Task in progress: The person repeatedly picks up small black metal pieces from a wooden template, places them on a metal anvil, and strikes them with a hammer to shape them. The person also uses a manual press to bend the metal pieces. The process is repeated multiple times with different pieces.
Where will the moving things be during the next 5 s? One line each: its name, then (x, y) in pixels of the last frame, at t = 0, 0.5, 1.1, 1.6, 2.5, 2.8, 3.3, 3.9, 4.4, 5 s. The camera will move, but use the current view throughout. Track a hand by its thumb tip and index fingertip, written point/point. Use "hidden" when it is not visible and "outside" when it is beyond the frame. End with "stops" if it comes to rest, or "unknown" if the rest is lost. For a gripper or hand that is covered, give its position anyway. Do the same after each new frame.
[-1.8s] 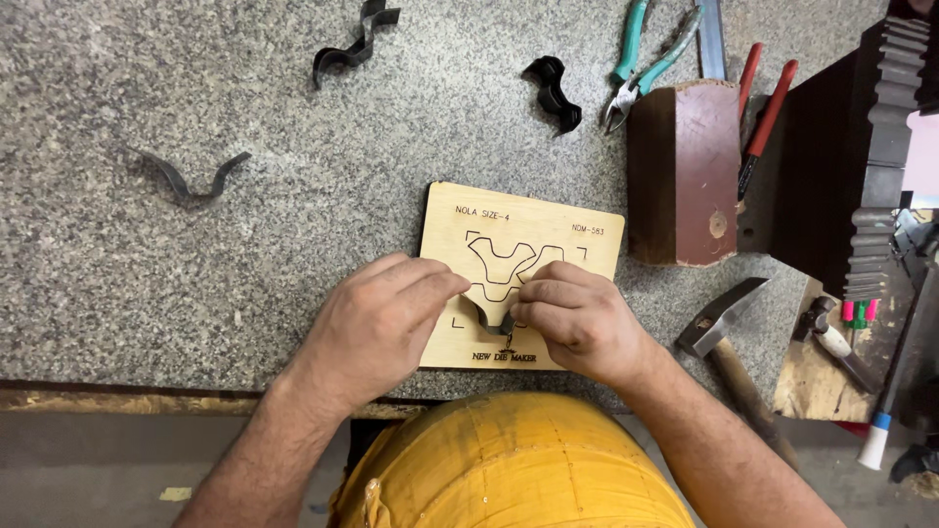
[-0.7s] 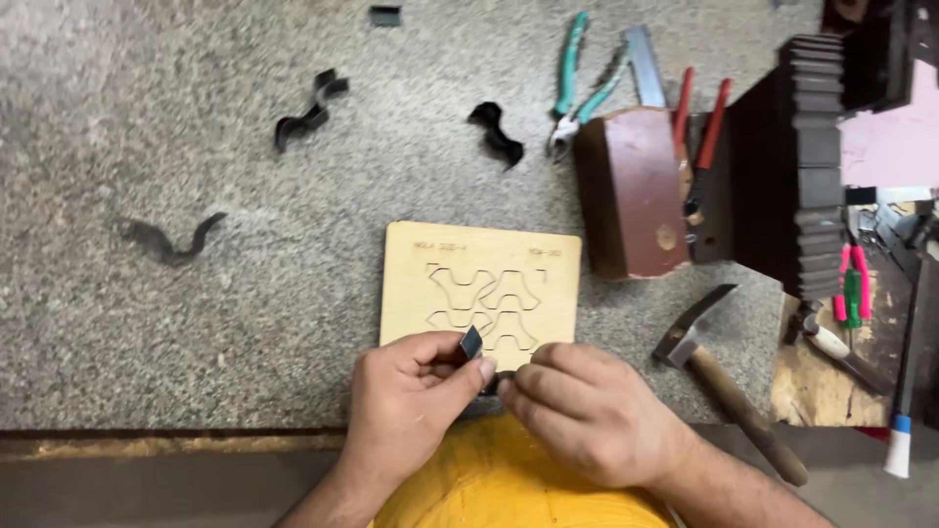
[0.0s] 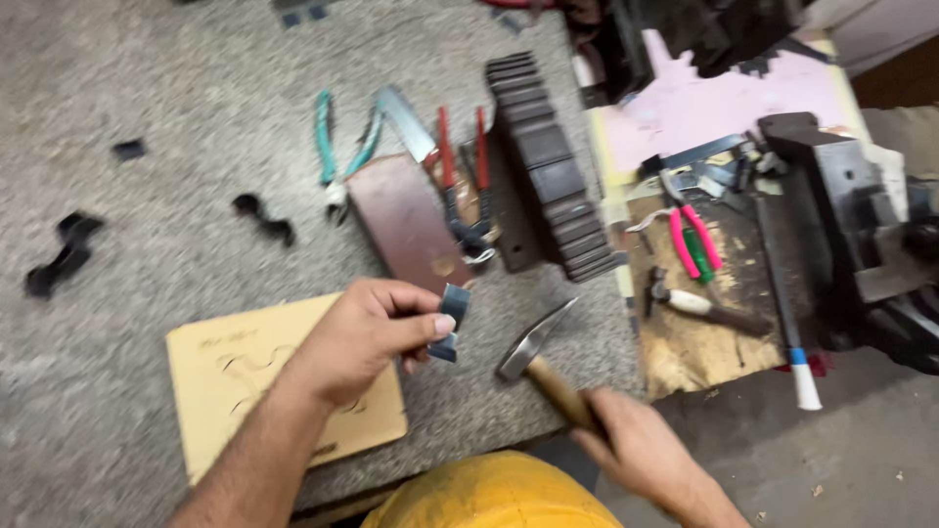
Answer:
bent black metal strip: (449, 323) (510, 208) (510, 207) (511, 206) (511, 212) (509, 209) (415, 294) (247, 462) (239, 440) (250, 432)
large wooden-handled hammer: (560, 389) (649, 382) (594, 230) (583, 216) (575, 219) (585, 223) (599, 349) (520, 360) stops
left hand: (445, 324)/(453, 324) (503, 211)/(500, 213) (505, 203)/(507, 206) (504, 206)/(504, 207) (503, 206)/(505, 205) (503, 209)/(503, 208) (401, 294)/(397, 289) (177, 477)/(171, 458) (191, 429)/(196, 425) (204, 420)/(201, 423)
right hand: (580, 439)/(586, 407) (625, 411)/(626, 350) (609, 278)/(602, 209) (607, 272)/(595, 197) (606, 269)/(591, 196) (604, 277)/(594, 204) (609, 397)/(610, 329) (467, 436)/(462, 396) (260, 426)/(242, 418) (285, 408)/(253, 412)

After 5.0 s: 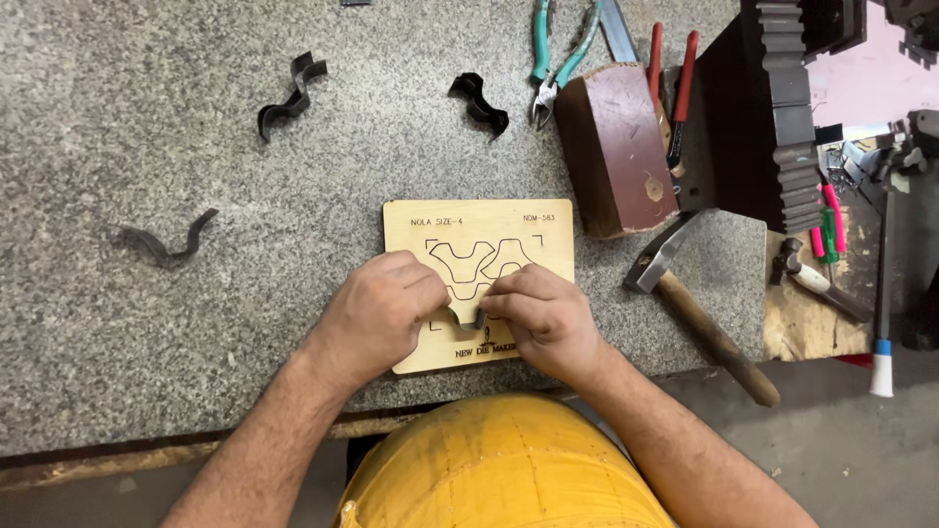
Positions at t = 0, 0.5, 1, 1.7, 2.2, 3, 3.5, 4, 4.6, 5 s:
bent black metal strip: (468, 323) (470, 319) (470, 325) (471, 322) (597, 331) (785, 230) (771, 226) stops
large wooden-handled hammer: (685, 305) (685, 305) (685, 305) (685, 305) (685, 305) (793, 395) (863, 340) (852, 329) (843, 344) (840, 332)
left hand: (434, 303)/(436, 306) (430, 301)/(438, 307) (424, 306)/(448, 307) (422, 319)/(428, 276) (622, 372)/(611, 313) (798, 259)/(799, 208) (775, 249)/(786, 199) stops
right hand: (505, 307)/(484, 304) (508, 307)/(487, 302) (511, 311)/(487, 305) (510, 310)/(494, 306) (595, 351)/(605, 335) (789, 460)/(787, 422) (850, 422)/(906, 366) (842, 413)/(912, 358) (838, 422)/(899, 370) (840, 418)/(900, 363)

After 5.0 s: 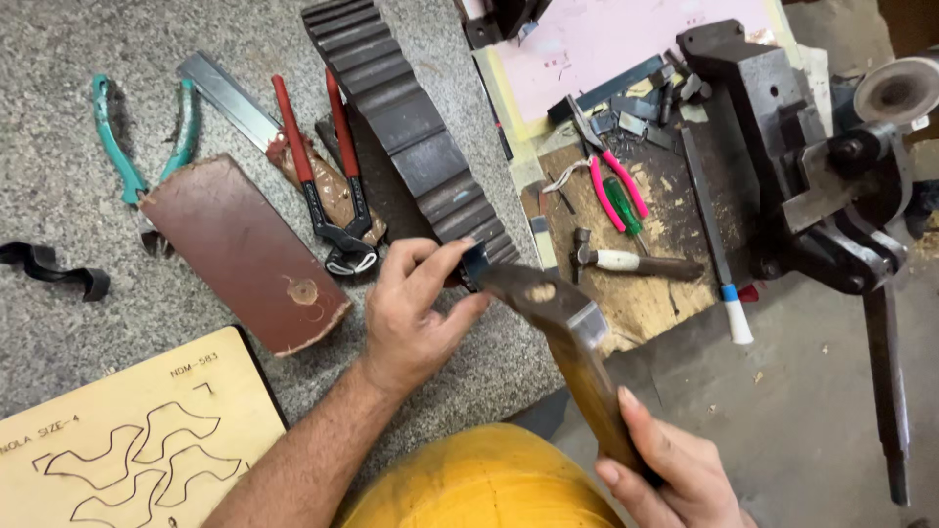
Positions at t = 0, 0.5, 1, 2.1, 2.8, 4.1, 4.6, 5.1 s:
bent black metal strip: (474, 265) (431, 310) (220, 516) outside (120, 524) (122, 525) outside (229, 483)
large wooden-handled hammer: (581, 367) (590, 393) (484, 374) (504, 363) stops
left hand: (482, 299)/(459, 244) (448, 350)/(423, 287) outside/(184, 516) outside outside outside/(53, 506) outside (213, 481)/(228, 462)
right hand: (610, 469)/(636, 396) (619, 462)/(639, 419) (464, 460)/(450, 426) (153, 496)/(113, 513) (168, 482)/(123, 500) (167, 482)/(126, 499) outside outside/(300, 526)

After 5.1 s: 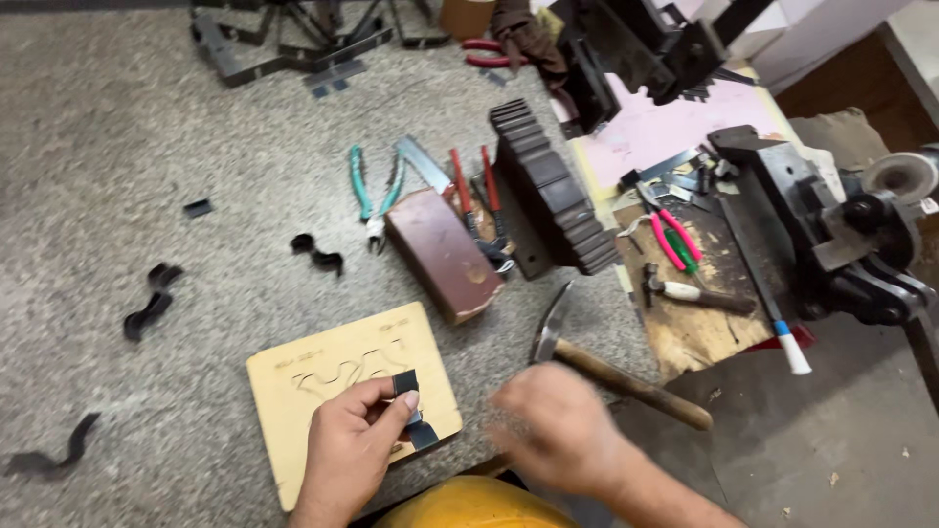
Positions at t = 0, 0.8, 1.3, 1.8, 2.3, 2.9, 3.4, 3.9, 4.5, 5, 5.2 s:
bent black metal strip: (414, 411) (522, 208) (530, 201) (523, 206) (525, 204) (489, 248) (334, 439) (355, 442) (338, 443) stops
large wooden-handled hammer: (597, 368) (607, 394) (610, 228) (585, 212) (588, 213) (624, 325) (546, 370) (557, 356) stops
left hand: (410, 401)/(413, 396) (525, 208)/(521, 208) (525, 201)/(518, 202) (524, 201)/(520, 201) (522, 202)/(517, 202) (489, 235)/(481, 228) (326, 432)/(306, 402) (309, 453)/(301, 420) (303, 438)/(297, 439) stops
right hand: (494, 430)/(499, 398) (651, 444)/(624, 395) (634, 280)/(634, 220) (626, 261)/(612, 202) (624, 269)/(611, 207) (638, 370)/(640, 311) (580, 407)/(563, 369) (416, 436)/(409, 407) (372, 417)/(359, 415) stops

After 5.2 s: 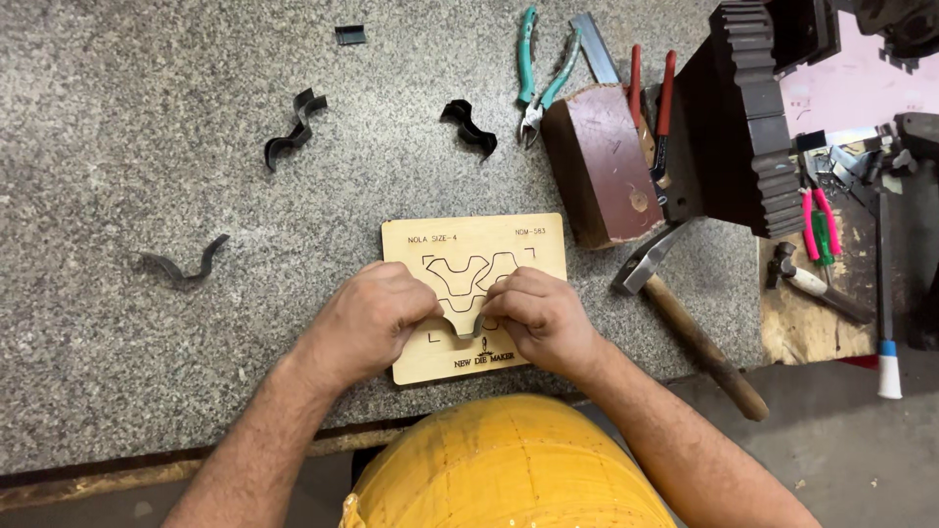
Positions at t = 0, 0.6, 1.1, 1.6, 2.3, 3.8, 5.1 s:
bent black metal strip: (465, 333) (466, 332) (469, 330) (474, 338) (186, 301) (203, 286) (203, 286)
bent black metal strip: (296, 133) (296, 133) (296, 133) (296, 133) (296, 133) (470, 301) (469, 326)
left hand: (435, 321)/(429, 320) (426, 316)/(441, 320) (423, 315)/(441, 322) (428, 330)/(443, 330) (184, 310)/(179, 296) (463, 322)/(463, 307) (443, 335)/(439, 329)
right hand: (502, 317)/(489, 313) (502, 316)/(493, 314) (518, 306)/(511, 275) (520, 312)/(517, 284) (498, 283)/(501, 263) (506, 326)/(507, 289) (494, 324)/(500, 315)

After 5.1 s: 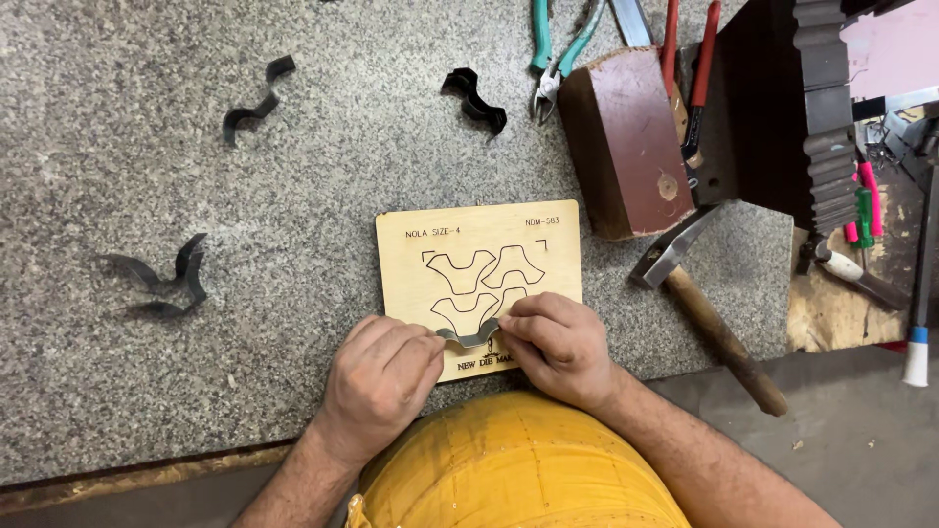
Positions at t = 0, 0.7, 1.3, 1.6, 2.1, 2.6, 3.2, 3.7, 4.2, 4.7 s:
bent black metal strip: (469, 339) (474, 349) (688, 378) (846, 357) outside outside outside outside outside outside
left hand: (440, 349)/(435, 345) (451, 347)/(459, 327) (647, 392)/(662, 377) (806, 370)/(828, 360) outside outside outside outside outside outside
right hand: (498, 333)/(505, 325) (515, 341)/(523, 334) (734, 395)/(749, 394) (900, 391)/(920, 368) outside outside outside outside outside outside

